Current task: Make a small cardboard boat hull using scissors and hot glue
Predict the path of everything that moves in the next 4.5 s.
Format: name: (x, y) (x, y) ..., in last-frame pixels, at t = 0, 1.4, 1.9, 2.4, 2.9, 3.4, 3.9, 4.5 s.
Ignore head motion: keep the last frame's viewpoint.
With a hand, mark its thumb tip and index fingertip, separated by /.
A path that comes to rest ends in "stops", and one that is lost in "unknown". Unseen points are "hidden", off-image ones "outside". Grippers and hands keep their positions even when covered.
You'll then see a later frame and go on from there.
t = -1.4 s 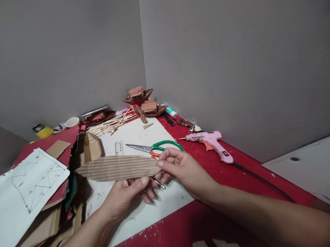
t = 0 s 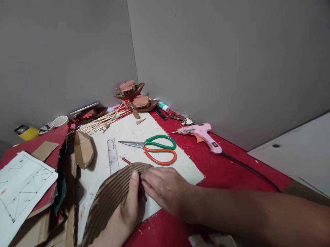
pointed corrugated cardboard strip: (109, 196) (93, 190) (94, 175) (125, 189) (130, 218) (131, 236) (147, 173) (146, 174)
left hand: (140, 177)/(144, 180) (128, 168)/(141, 196) unknown
right hand: (143, 183)/(144, 187) (144, 178)/(149, 179) (143, 158)/(148, 162) (163, 135)/(164, 142) (146, 157)/(147, 164) (145, 165)/(149, 179) (146, 169)/(151, 179) (146, 170)/(149, 178)

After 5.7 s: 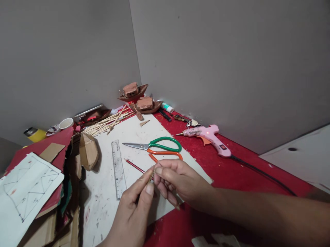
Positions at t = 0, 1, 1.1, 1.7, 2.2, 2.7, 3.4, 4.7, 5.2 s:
pointed corrugated cardboard strip: (153, 178) (137, 213) (137, 213) (148, 227) (153, 243) (152, 239) (152, 232) (154, 228) (155, 229)
left hand: (155, 182)/(157, 168) (139, 169)/(153, 184) (141, 169)/(153, 183) (150, 180)/(151, 163) (151, 184)/(150, 165) (152, 180)/(155, 166) (153, 183)/(160, 169) (148, 182)/(154, 191) (150, 185)/(154, 193)
right hand: (154, 174)/(156, 183) (148, 168)/(158, 178) (147, 170)/(157, 179) (144, 176)/(154, 185) (146, 180)/(154, 188) (149, 182)/(154, 187) (149, 184)/(156, 188) (153, 183)/(156, 187) (154, 181)/(155, 187)

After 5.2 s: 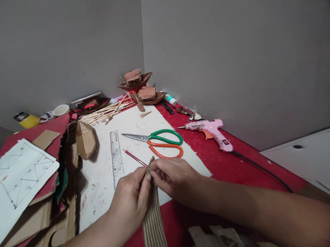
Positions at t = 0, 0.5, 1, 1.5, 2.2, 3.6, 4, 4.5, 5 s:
pointed corrugated cardboard strip: (154, 219) (143, 226) (141, 227) (143, 221) (145, 215) (154, 210) stops
left hand: (150, 176)/(153, 184) (147, 176)/(149, 187) (148, 176)/(151, 188) (148, 172)/(152, 181) (145, 168)/(145, 183) (155, 174)/(156, 173) (155, 172)/(156, 169) (151, 173)/(153, 178) (157, 176)/(156, 177)
right hand: (154, 172)/(154, 178) (155, 174)/(156, 178) (153, 177)/(155, 176) (152, 171)/(152, 173) (153, 170)/(151, 172) (157, 172)/(159, 178) (161, 171)/(162, 176) (154, 169)/(162, 176) (157, 173)/(163, 177)

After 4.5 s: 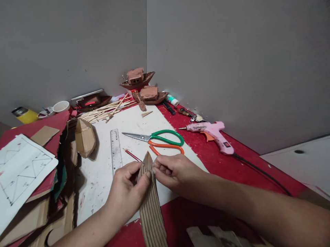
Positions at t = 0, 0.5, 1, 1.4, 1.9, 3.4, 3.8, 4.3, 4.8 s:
pointed corrugated cardboard strip: (151, 209) (154, 209) (149, 202) (132, 205) (140, 213) (145, 211) stops
left hand: (151, 173)/(153, 178) (158, 176)/(157, 177) (152, 168)/(151, 165) (143, 163)/(147, 166) (159, 182)/(158, 192) (159, 177)/(160, 186) (159, 175)/(164, 188) (160, 178)/(167, 189) (161, 180)/(167, 183)
right hand: (155, 169)/(162, 176) (158, 173)/(164, 178) (161, 142)/(161, 145) (157, 153)/(152, 151) (149, 179)/(148, 167) (153, 159)/(147, 154) (151, 176)/(149, 170) (152, 173)/(154, 174) (155, 150)/(160, 165)

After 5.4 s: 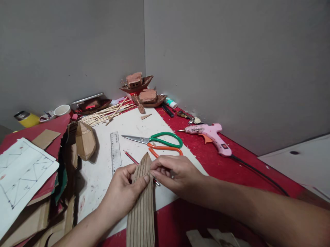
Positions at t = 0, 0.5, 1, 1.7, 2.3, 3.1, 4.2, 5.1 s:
pointed corrugated cardboard strip: (142, 209) (146, 213) (147, 213) (142, 196) (147, 206) (145, 203) (146, 201) (141, 200)
left hand: (154, 176)/(153, 179) (154, 179)/(155, 188) (154, 180)/(157, 185) (149, 167)/(151, 169) (144, 165)/(143, 168) (144, 164)/(141, 162) (137, 160)/(136, 159) (141, 162)/(148, 161)
right hand: (152, 172)/(155, 176) (151, 176)/(156, 182) (152, 176)/(153, 181) (148, 164)/(150, 166) (149, 173)/(152, 180) (149, 175)/(150, 177) (147, 170)/(150, 171) (148, 166)/(152, 173)

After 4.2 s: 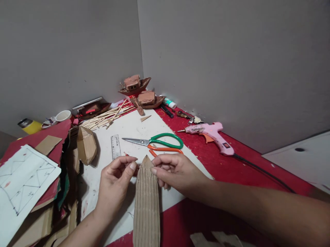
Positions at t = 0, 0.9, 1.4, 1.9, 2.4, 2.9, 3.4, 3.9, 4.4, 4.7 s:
pointed corrugated cardboard strip: (147, 204) (142, 204) (148, 230) (152, 174) (152, 237) (153, 237) (152, 237) (149, 233) (150, 227) (151, 229)
left hand: (137, 163)/(136, 162) (141, 165)/(148, 163) (150, 175)/(154, 159) (152, 179)/(153, 161) (154, 179)/(153, 160) (155, 177)/(151, 159) (154, 178)/(151, 159) (155, 175)/(157, 161) (151, 172)/(152, 156) (152, 173)/(153, 157)
right hand: (147, 173)/(150, 174) (148, 169)/(153, 176) (151, 173)/(156, 182) (151, 173)/(159, 181) (152, 169)/(159, 176) (153, 169)/(158, 175) (151, 168)/(157, 175) (151, 170)/(156, 171) (152, 163)/(158, 174) (153, 166)/(160, 175)

